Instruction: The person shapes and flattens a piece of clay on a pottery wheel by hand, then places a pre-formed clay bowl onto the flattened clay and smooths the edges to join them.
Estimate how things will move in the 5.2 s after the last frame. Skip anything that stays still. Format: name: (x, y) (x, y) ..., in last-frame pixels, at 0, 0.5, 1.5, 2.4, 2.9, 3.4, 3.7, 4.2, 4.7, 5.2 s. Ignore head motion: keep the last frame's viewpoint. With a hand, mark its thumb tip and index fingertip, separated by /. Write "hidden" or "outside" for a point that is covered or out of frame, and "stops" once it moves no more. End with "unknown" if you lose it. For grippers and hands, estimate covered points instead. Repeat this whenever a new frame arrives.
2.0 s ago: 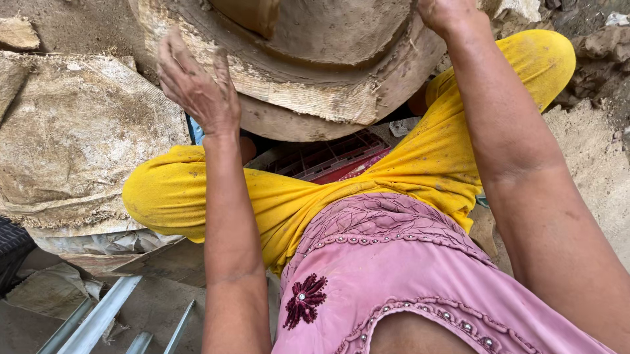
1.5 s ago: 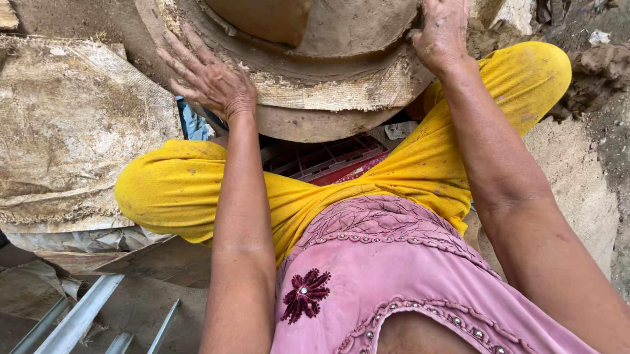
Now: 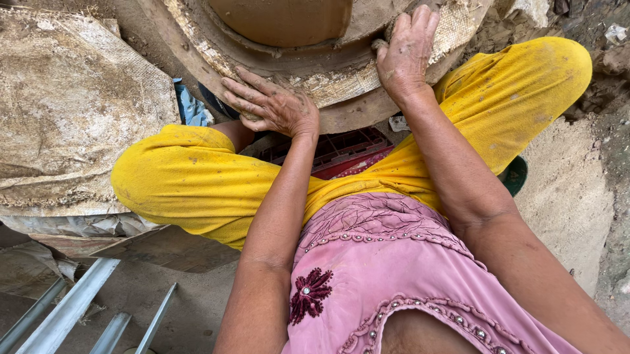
round pottery wheel with sackcloth and clay form: (315, 34) (313, 30) outside (317, 14) (317, 15) (316, 15) (318, 19) (321, 18) (324, 25) (324, 20)
small lump of wet clay: hidden hidden hidden hidden hidden hidden (528, 28) (478, 26) (432, 38) (447, 39)
left hand: (295, 90)/(235, 72) (316, 97)/(261, 81) (244, 36)/(198, 3) (190, 74)/(196, 71) (184, 54)/(186, 46) (189, 60)/(181, 65) (188, 62)/(180, 64) (190, 64)/(182, 60) (192, 62)/(184, 60) (195, 63)/(193, 63)
right hand: (389, 45)/(399, 28) (360, 49)/(369, 40) outside outside/(627, 60) outside/(628, 57) outside (524, 20)/(517, 25) (464, 28)/(483, 47) (414, 31)/(426, 26) (429, 47)/(437, 31)

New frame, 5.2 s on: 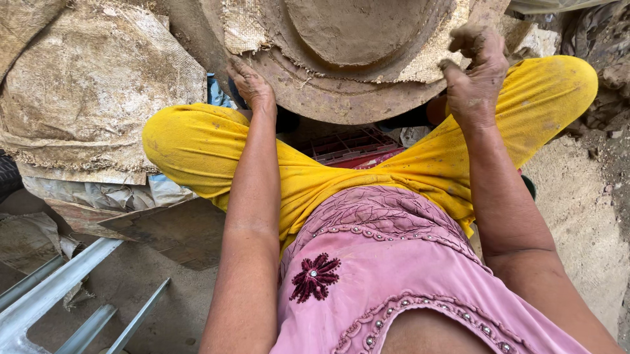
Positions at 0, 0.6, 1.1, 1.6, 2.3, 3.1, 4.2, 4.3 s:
round pottery wheel with sackcloth and clay form: (352, 34) outside outside outside outside outside (357, 6) (357, 6)
small lump of wet clay: (463, 47) (477, 52) (497, 26) (492, 27) (395, 73) (455, 47) (401, 69) (400, 69)
left hand: (234, 60)/(231, 62) (288, 95)/(290, 97) (378, 112)/(388, 117) (384, 44)/(384, 30) outside outside (367, 26)/outside (369, 25)/outside
right hand: (446, 55)/(454, 39) (458, 54)/(472, 30) (512, 19)/(506, 8) (486, 29)/(487, 16) (385, 83)/(418, 39) (440, 40)/(469, 22) (402, 52)/(428, 4) (403, 53)/(428, 6)

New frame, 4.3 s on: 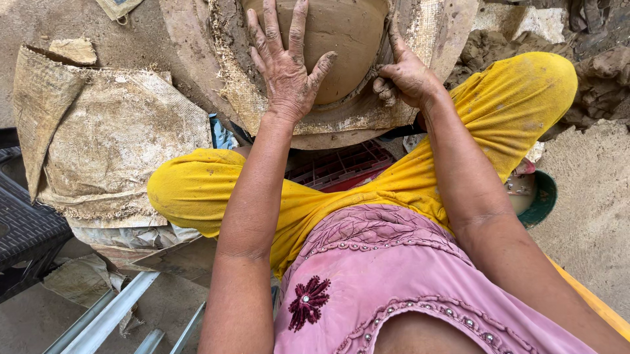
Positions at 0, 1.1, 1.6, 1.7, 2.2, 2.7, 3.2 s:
small lump of wet clay: (382, 87) (416, 60) (388, 95) (386, 95) (381, 105) (382, 104) (379, 108)
left hand: (337, 57)/(305, 11) (338, 42)/outside (338, 40)/(316, 1) (338, 38)/(314, 1) (337, 37)/(315, 4) stops
right hand: (381, 72)/(398, 25) (409, 59)/(422, 45) (385, 90)/(402, 35) (385, 93)/(396, 35) (380, 101)/(396, 40) (385, 104)/(398, 40) (383, 110)/(389, 38)

